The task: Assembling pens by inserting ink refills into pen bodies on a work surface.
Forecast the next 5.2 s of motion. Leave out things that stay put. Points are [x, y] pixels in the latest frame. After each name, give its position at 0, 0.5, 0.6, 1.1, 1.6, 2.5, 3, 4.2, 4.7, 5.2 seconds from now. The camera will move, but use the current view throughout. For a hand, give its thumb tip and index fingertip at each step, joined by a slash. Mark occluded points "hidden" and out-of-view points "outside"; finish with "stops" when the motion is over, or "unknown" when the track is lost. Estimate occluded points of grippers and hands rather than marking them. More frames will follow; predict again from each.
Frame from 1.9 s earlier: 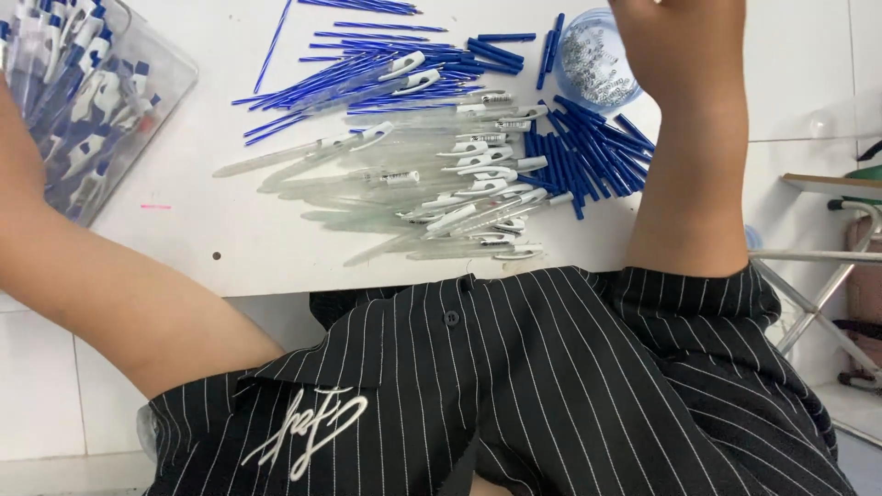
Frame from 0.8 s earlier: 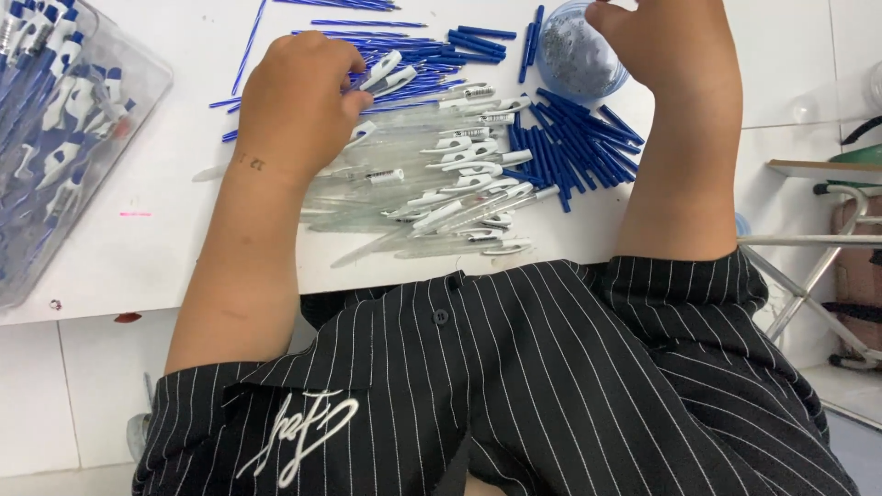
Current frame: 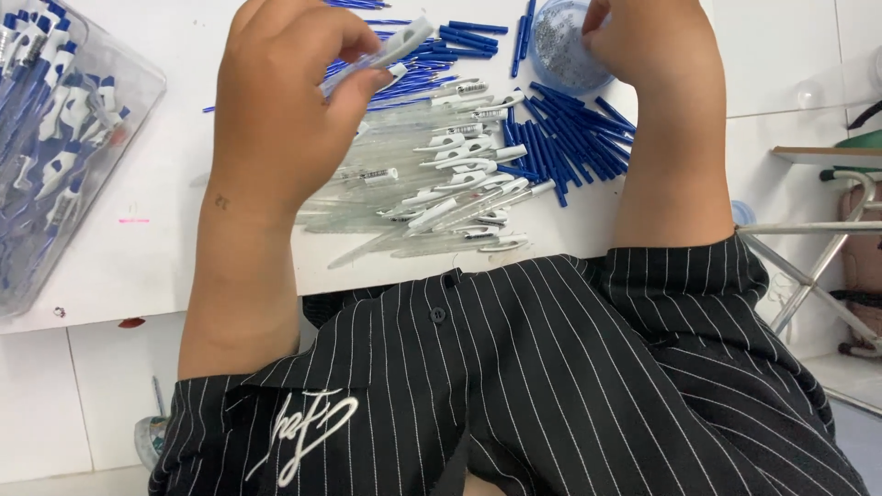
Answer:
clear pen barrel with white clip: [378, 58] [405, 52] [416, 59] [423, 72] [397, 42] [340, 18] [384, 24] [396, 38] [405, 47] [400, 48]
short dark blue plastic tube: [517, 47] [517, 47] [517, 47] [517, 47] [517, 47] [517, 47] [517, 47] [517, 47] [487, 61] [484, 32]
small metal spring: hidden hidden [504, 18] [477, 54] hidden hidden hidden hidden hidden hidden
left hand: [382, 70]/[367, 53] [412, 56]/[408, 56] [419, 68]/[423, 63] [424, 82]/[425, 75] [396, 51]/[393, 53] [344, 16]/[344, 29] [388, 34]/[389, 41] [401, 49]/[397, 53] [409, 56]/[404, 55] [406, 60]/[401, 57]

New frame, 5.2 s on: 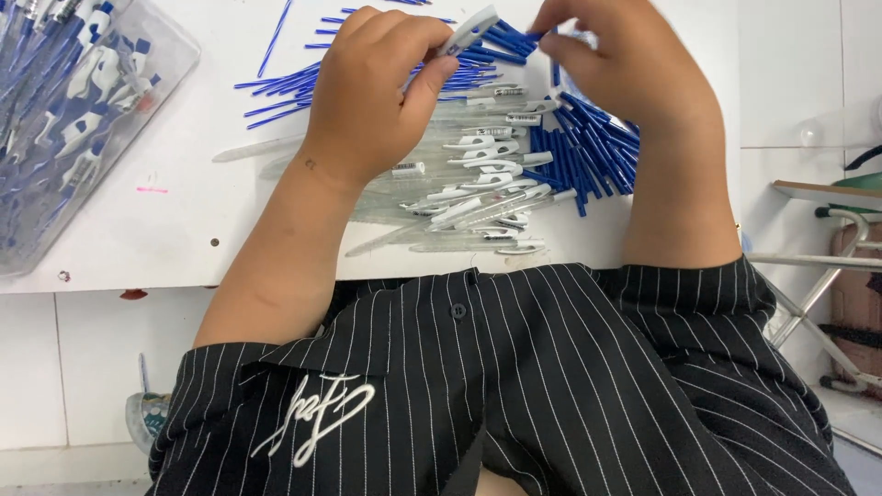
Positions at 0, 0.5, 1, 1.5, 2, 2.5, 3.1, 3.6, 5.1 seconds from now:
clear pen barrel with white clip: [449, 45] [450, 43] [454, 58] [455, 53] [457, 60] [459, 61] [315, 63] hidden hidden
short dark blue plastic tube: [529, 39] [531, 19] [520, 35] [519, 17] [515, 31] [513, 39] hidden hidden hidden
left hand: [452, 58]/[448, 55] [444, 51]/[449, 45] [457, 73]/[459, 50] [456, 71]/[459, 63] [452, 74]/[453, 83] [454, 76]/[457, 80] [354, 15]/outside [85, 70]/[83, 82] [405, 69]/[415, 68]
right hand: [546, 41]/[539, 38] [565, 11]/[561, 12] [548, 13]/[541, 38] [526, 19]/[527, 51] [527, 29]/[517, 33] [532, 21]/[525, 58] outside/[556, 19] [616, 28]/[617, 36] [605, 25]/[617, 27]

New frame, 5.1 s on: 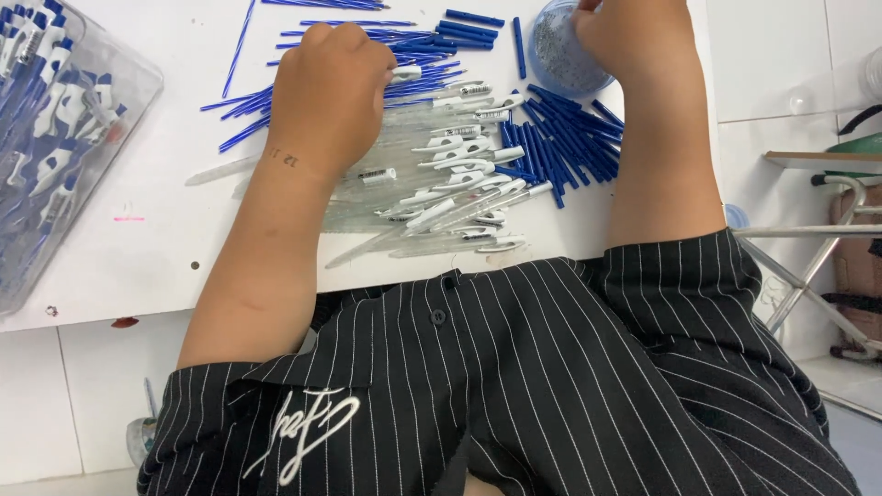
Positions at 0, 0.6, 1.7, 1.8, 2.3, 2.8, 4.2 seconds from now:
clear pen barrel with white clip: [391, 76] [383, 62] [397, 57] [410, 62] [423, 70] [394, 37] [374, 20]
small metal spring: hidden hidden hidden [493, 25] [457, 60] hidden hidden
left hand: [376, 75]/[386, 73] [368, 60]/[378, 55] [388, 57]/[393, 59] [401, 58]/[408, 63] [410, 70]/[417, 67] [378, 35]/[384, 41] [355, 18]/[367, 9]
right hand: [575, 12]/[587, 13] [590, 25]/[587, 23] outside/[547, 8] [504, 24]/[495, 31] [460, 62]/[464, 60] [426, 65]/[417, 64] outside/[494, 21]

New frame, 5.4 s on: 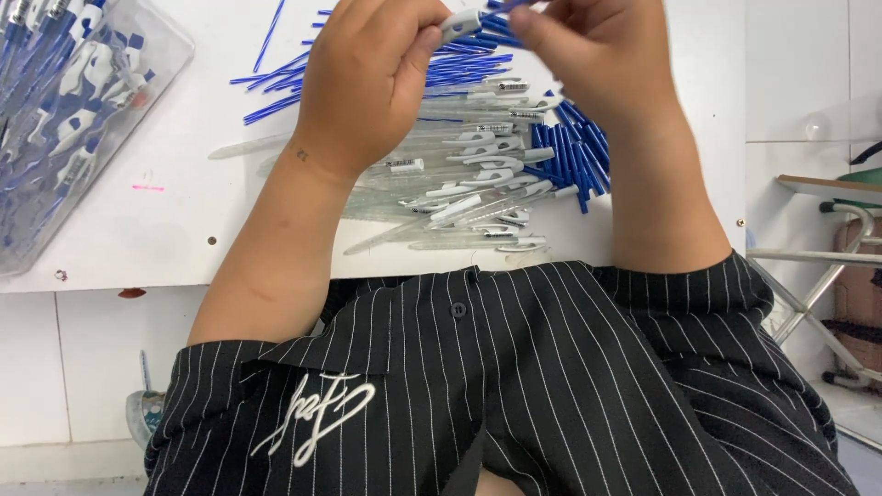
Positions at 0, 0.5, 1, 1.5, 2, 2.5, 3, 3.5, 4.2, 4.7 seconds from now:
clear pen barrel with white clip: [446, 29] [437, 25] [449, 32] [447, 34] [446, 33] [446, 41] [452, 55] stops
short dark blue plastic tube: hidden [544, 27] [531, 20] [510, 8] [511, 3] [507, 10] [516, 29] [520, 22] [513, 34] [507, 35]
left hand: [429, 24]/[438, 32] [422, 21]/[428, 29] [434, 29]/[443, 36] [433, 30]/[445, 41] [450, 51]/[465, 14] [445, 55]/[459, 23] [453, 71]/[467, 37] [453, 68]/[467, 35] [456, 71]/[470, 50] [457, 69]/[469, 38]
right hand: [503, 17]/[497, 9] [559, 34]/[556, 39] unknown

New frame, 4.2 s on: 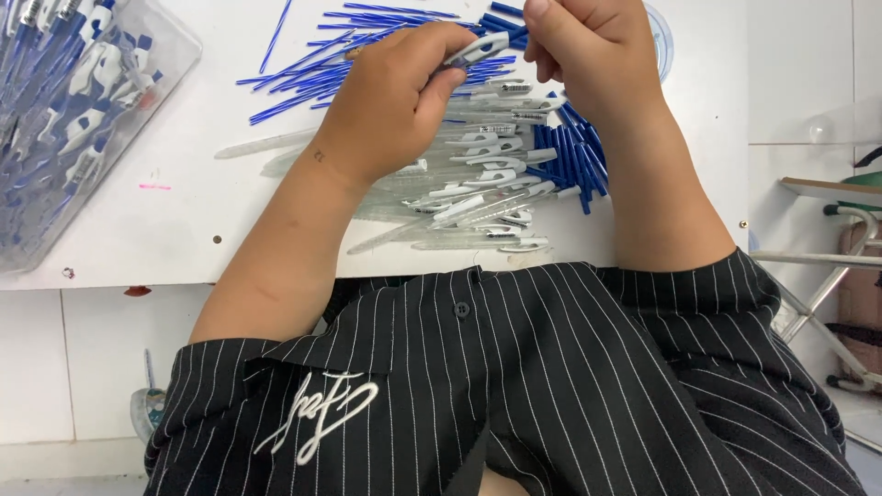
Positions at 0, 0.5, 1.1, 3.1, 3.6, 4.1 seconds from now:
clear pen barrel with white clip: [459, 58] [459, 53] [467, 37] hidden hidden hidden
short dark blue plastic tube: [518, 34] [511, 35] [526, 14] hidden hidden hidden
right hand: [534, 5]/[531, 55] [520, 22]/[513, 57] [539, 7]/[530, 11] outside [545, 22]/[549, 23] [649, 3]/outside

